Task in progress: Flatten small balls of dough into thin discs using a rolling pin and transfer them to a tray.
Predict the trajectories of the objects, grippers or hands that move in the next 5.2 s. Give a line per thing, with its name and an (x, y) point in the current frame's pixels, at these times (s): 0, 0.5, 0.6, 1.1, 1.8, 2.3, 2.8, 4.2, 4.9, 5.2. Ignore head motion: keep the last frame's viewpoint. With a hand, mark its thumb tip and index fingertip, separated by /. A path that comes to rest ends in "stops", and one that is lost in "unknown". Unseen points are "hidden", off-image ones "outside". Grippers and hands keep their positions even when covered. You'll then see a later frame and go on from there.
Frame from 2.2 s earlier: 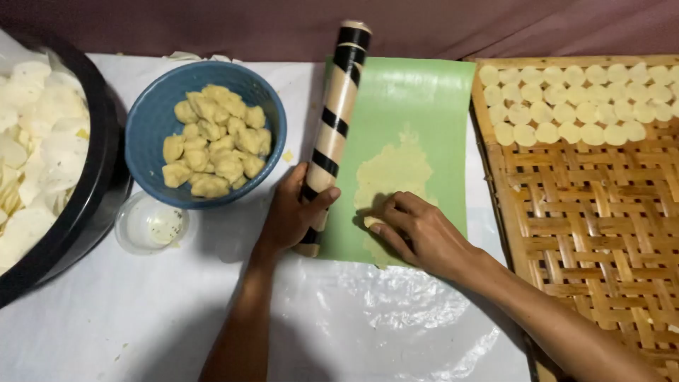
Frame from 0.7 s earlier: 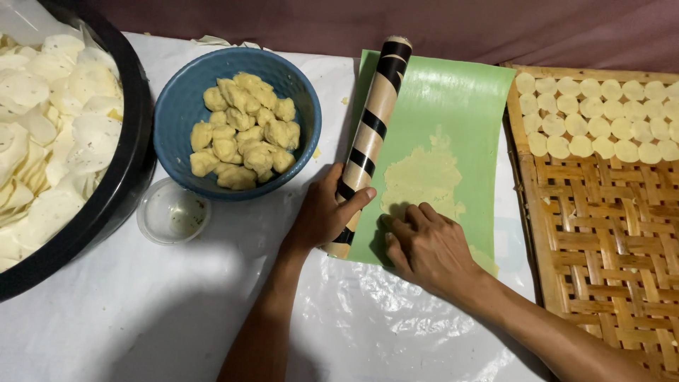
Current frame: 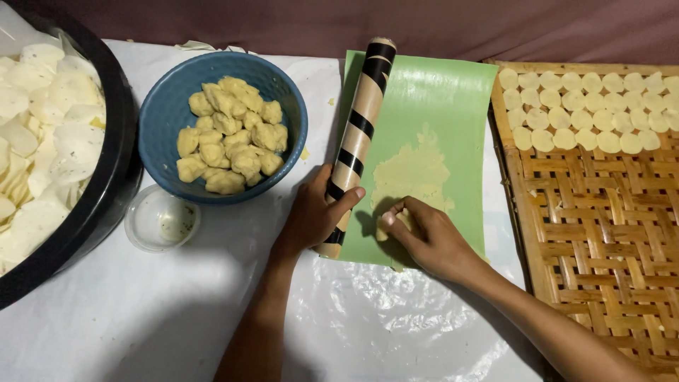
wooden rolling pin with black stripes: (355, 146) (355, 147) (355, 147) (355, 147) (348, 201) (379, 196) (389, 268) (385, 266) (389, 267) (385, 272)
green mat with flattened dough: (414, 159) (414, 159) (414, 159) (414, 159) (420, 173) (393, 183) stops
large lump of dough: (402, 223) (476, 194) (489, 189) (547, 166) (536, 198) stops
small piece of dough: (382, 229) (372, 225) (368, 227) (376, 227) (394, 241) (383, 272) hidden hidden hidden hidden
left hand: (360, 188)/(345, 186) (360, 189)/(344, 189) (361, 189)/(344, 189) (366, 191)/(341, 183) (357, 240)/(334, 233) (352, 273)/(334, 244) (374, 290)/(375, 253) (368, 289)/(352, 253) (377, 283)/(354, 237) (374, 291)/(358, 257)
right hand: (384, 223)/(388, 223) (385, 233)/(381, 225) (382, 241)/(376, 226) (533, 177)/(557, 155) (387, 251)/(383, 235) (397, 282)/(380, 264) (417, 254)/(414, 215) (415, 240)/(425, 185) (411, 250)/(410, 206) (417, 258)/(426, 207)

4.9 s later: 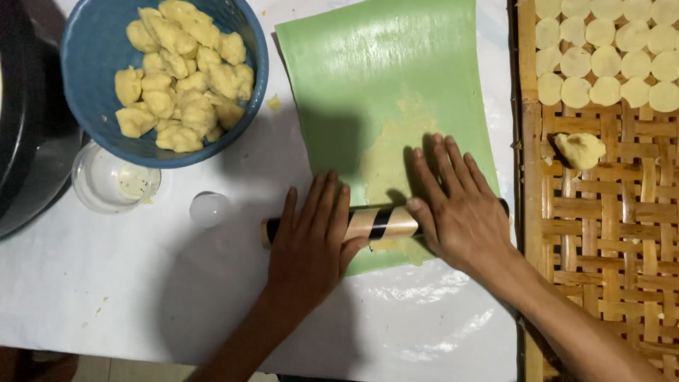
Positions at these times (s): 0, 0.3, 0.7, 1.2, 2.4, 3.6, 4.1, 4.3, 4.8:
wooden rolling pin with black stripes: (384, 223) (377, 230) (384, 252) (379, 237) (379, 244) (367, 209) (369, 218) (371, 241) (375, 289)
left hand: (370, 238)/(346, 187) (365, 248)/(348, 213) (354, 264)/(360, 235) (366, 235)/(348, 191) (357, 223)/(342, 178) (351, 170)/(325, 128) (357, 186)/(333, 146) (364, 237)/(338, 193) (349, 296)/(349, 283)
right hand: (410, 206)/(415, 152) (416, 217)/(432, 156) (411, 239)/(419, 184) (411, 199)/(411, 147) (409, 231)/(411, 181) (396, 175)/(411, 123) (405, 197)/(420, 148) (409, 249)/(425, 196) (426, 307)/(434, 276)

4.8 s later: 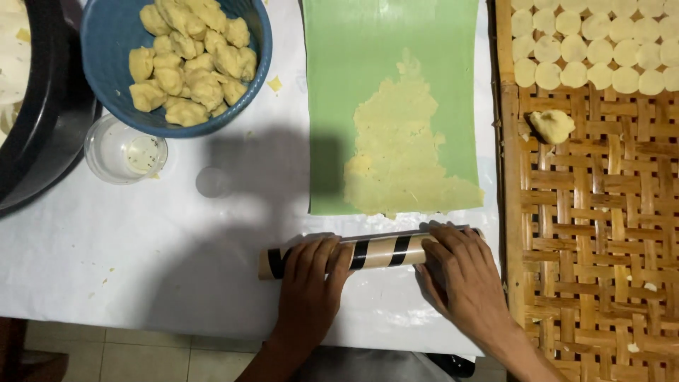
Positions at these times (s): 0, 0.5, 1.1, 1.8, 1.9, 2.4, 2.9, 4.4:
wooden rolling pin with black stripes: (371, 253) (376, 192) (375, 223) (377, 249) (381, 233) (379, 184) (381, 179) (373, 154)
left hand: (347, 258)/(348, 244) (378, 188)/(354, 147) (371, 230)/(354, 187) (346, 258)/(349, 234) (339, 238)/(350, 209) (368, 182)/(343, 134) (371, 170)/(346, 129) (363, 130)/(346, 86)
right hand: (419, 271)/(428, 240) (409, 180)/(423, 164) (412, 231)/(425, 190) (413, 268)/(429, 230) (422, 259)/(438, 213) (404, 173)/(415, 127) (399, 168)/(408, 127) (405, 102)/(420, 66)

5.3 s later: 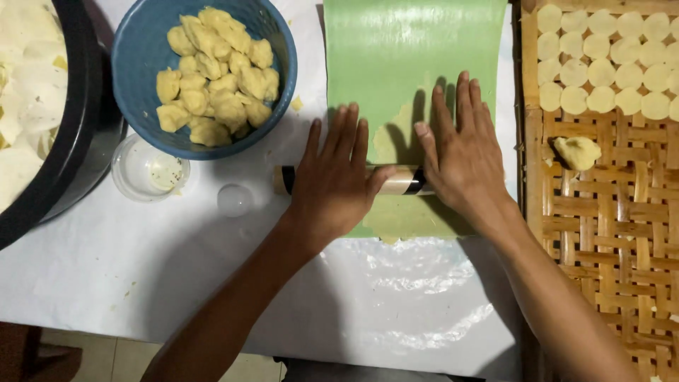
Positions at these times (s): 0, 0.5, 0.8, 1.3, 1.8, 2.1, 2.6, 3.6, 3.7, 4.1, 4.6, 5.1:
wooden rolling pin with black stripes: (390, 179) (386, 211) (387, 249) (377, 299) (382, 294) stops
left hand: (397, 171)/(364, 121) (376, 205)/(356, 163) (379, 292)/(366, 242) (342, 282)/(336, 288) (337, 237)/(346, 227) (347, 237)/(345, 227) (351, 236)/(347, 228) (352, 232)/(348, 228) (354, 234)/(350, 228) (368, 236)/(362, 232) stops
right hand: (419, 126)/(439, 85) (414, 202)/(433, 158) (422, 283)/(434, 245) (489, 266)/(478, 248) (458, 247)/(448, 244) (475, 256)/(463, 243) (450, 250)/(434, 242) (406, 249)/(400, 248) (401, 242)/(392, 245) (390, 261)/(385, 261) (387, 219)/(373, 212) (421, 236)/(408, 219)

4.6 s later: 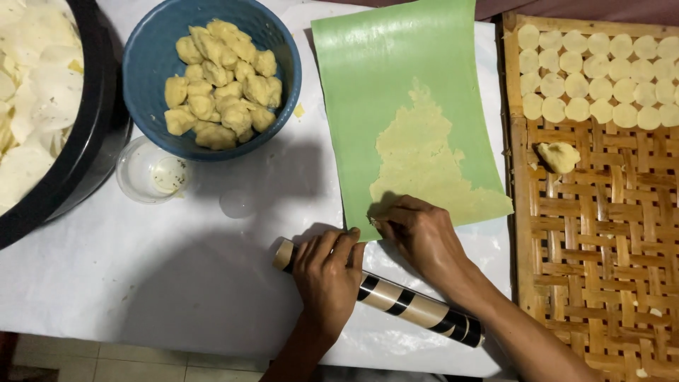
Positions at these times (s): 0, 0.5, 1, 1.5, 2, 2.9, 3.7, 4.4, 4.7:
large lump of dough: (559, 157) (559, 157) (554, 139) (543, 148) (538, 168) (545, 181) stops
small piece of dough: hidden hidden hidden hidden hidden (517, 195) (382, 218) (376, 221) (368, 223)
left hand: (363, 238)/(358, 231) (360, 240)/(359, 235) (358, 238)/(357, 232) (358, 237)/(359, 227) (359, 237)/(359, 228) (349, 236)/(353, 217) (376, 222)/(372, 213) (365, 219)/(365, 211) (357, 222)/(358, 219)
right hand: (382, 220)/(369, 214) (416, 234)/(403, 219) (558, 145)/(563, 161) (560, 150)/(558, 152) (576, 200)/(567, 168) (516, 202)/(517, 186) (381, 230)/(367, 205) (373, 220)/(373, 212) (375, 228)/(378, 228)

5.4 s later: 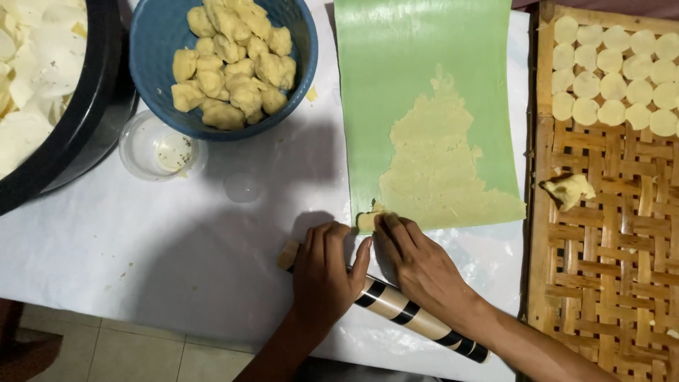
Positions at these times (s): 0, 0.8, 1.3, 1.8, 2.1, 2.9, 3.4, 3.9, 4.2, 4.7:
wooden rolling pin with black stripes: (382, 300) (377, 254) (380, 227) (371, 217) (372, 206) (372, 196) (372, 210) (373, 224) (376, 242) (375, 266)
left hand: (368, 238)/(349, 232) (363, 266)/(358, 232) (371, 238)/(351, 198) (350, 207)/(338, 165) (353, 182)/(335, 137) (379, 190)/(361, 160) (368, 232)/(368, 193) (370, 212)/(357, 168) (378, 253)/(358, 206) (342, 278)/(341, 257)
right hand: (402, 246)/(379, 217) (448, 212)/(432, 205) (413, 209)/(411, 164) (399, 192)/(406, 145) (400, 167)/(415, 115) (408, 125)/(414, 103) (394, 156)/(404, 128) (403, 198)/(414, 154) (409, 238)/(417, 194) (411, 284)/(419, 252)

